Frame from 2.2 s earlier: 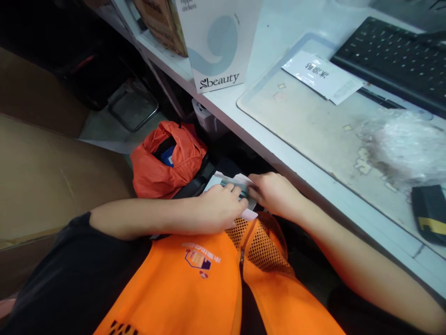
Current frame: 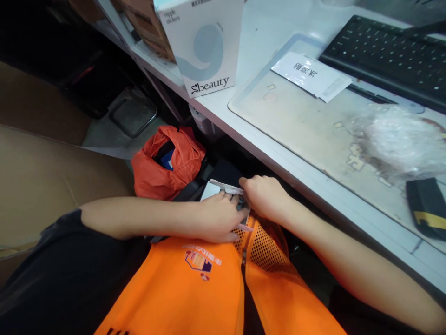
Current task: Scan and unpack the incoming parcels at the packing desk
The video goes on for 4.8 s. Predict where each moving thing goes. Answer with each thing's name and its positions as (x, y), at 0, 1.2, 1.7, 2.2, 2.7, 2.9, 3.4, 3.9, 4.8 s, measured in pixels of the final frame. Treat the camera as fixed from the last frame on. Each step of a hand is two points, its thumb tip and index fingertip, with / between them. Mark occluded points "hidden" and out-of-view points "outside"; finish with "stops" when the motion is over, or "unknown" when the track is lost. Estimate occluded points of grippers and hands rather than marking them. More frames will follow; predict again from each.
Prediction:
white and pale blue product box: (224, 195) (223, 193) (227, 185) (226, 186) (223, 178) (227, 186) (244, 85) (186, 98) (328, 59)
bubble wrap bundle: (400, 141) (400, 141) (400, 141) (400, 141) (400, 141) (400, 141) (400, 141) (326, 25) hidden
left hand: (238, 238)/(242, 211) (233, 227)/(236, 209) (212, 188)/(219, 178) (211, 201)/(210, 197) (215, 172)/(216, 166) (215, 179)/(209, 157) (230, 121)/(228, 101) (180, 131)/(174, 107) (310, 94)/(286, 82)
right hand: (245, 191)/(243, 189) (244, 200)/(251, 205) (247, 181)/(241, 183) (242, 183)/(238, 177) (247, 191)/(237, 172) (238, 210)/(256, 177) (408, 136)/outside (332, 45)/(350, 4) outside

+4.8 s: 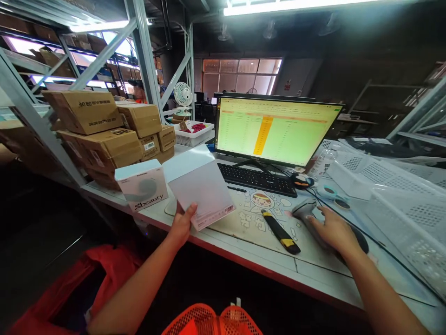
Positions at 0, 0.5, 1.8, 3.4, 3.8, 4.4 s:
white and pale blue product box: (199, 187) (217, 182) (243, 246) hidden hidden hidden
white and pale blue product box: (142, 186) (142, 186) (142, 186) (224, 213) (233, 245) (238, 215)
grey barcode scanner: (311, 218) (309, 217) (313, 223) (302, 215) (305, 218) (311, 226)
left hand: (194, 201)/(190, 194) (216, 195)/(207, 190) (223, 261)/(232, 239) (204, 217)/(199, 206) (218, 229)/(216, 215) (200, 227)/(219, 216)
right hand: (309, 214)/(317, 207) (300, 220)/(311, 220) (263, 299)/(262, 238) (299, 220)/(312, 214) (283, 218)/(275, 202) (259, 236)/(249, 220)

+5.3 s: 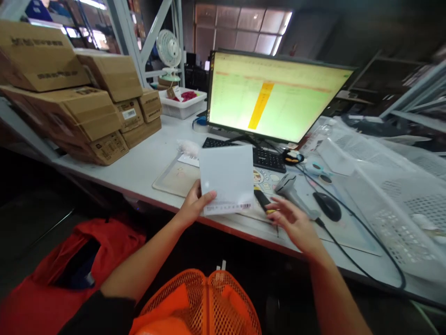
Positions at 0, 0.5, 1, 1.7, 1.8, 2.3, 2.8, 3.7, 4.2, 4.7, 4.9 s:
left hand: (214, 190)/(212, 182) (227, 185)/(227, 182) (221, 172)/(217, 170) (263, 164)/(261, 166) (270, 161)/(269, 163) (273, 165)/(274, 162) (278, 174)/(277, 164) stops

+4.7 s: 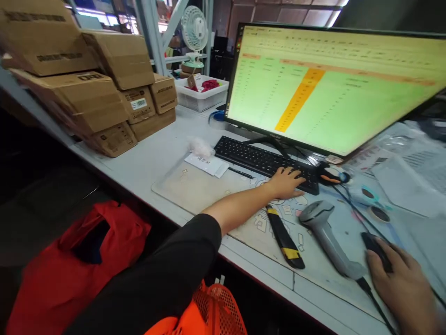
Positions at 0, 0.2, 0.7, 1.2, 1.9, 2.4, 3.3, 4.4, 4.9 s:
black computer mouse: (377, 251) (372, 247) (378, 251) (378, 250) (377, 251) (378, 251) (377, 253) (368, 251) (368, 248)

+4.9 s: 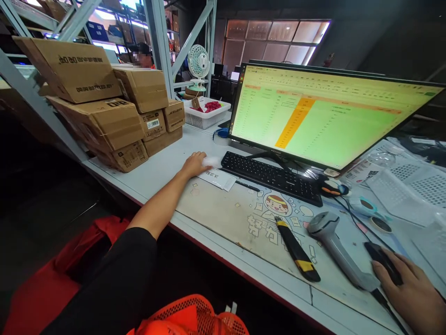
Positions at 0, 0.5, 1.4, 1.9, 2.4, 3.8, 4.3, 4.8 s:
bubble wrap bundle: (210, 162) (214, 163) (249, 203) (243, 199) stops
left hand: (211, 166)/(207, 158) (218, 170)/(210, 164) (240, 214)/(249, 193) (241, 168)/(241, 160) (244, 177)/(242, 167) (244, 179)/(242, 167) stops

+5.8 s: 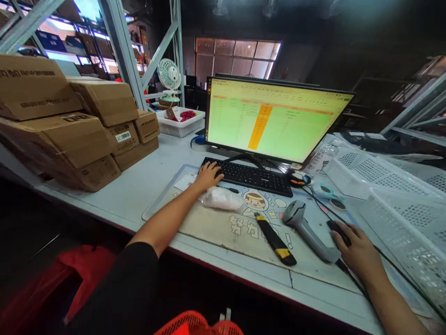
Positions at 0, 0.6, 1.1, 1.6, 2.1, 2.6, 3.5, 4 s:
flat white printed packet: (185, 182) (192, 191) (171, 251) (226, 230) (231, 241) (232, 235) (193, 183) (195, 186)
grey barcode scanner: (308, 230) (308, 230) (301, 223) (304, 223) (306, 227) (271, 234) (314, 236) (314, 236)
black computer mouse: (339, 232) (346, 238) (346, 238) (346, 238) (346, 238) (346, 238) (349, 230) (342, 233)
left hand: (222, 175)/(220, 168) (195, 205)/(196, 183) (157, 253)/(175, 236) (232, 225)/(230, 218) (230, 245)/(233, 230) (236, 258)/(239, 241) (184, 186)/(191, 180) (192, 191)/(194, 180)
right hand: (334, 230)/(335, 220) (326, 229)/(326, 220) (303, 237)/(308, 224) (306, 234)/(309, 223) (307, 244)/(311, 246) (274, 247)/(281, 245) (335, 224)/(341, 217) (336, 232)/(335, 222)

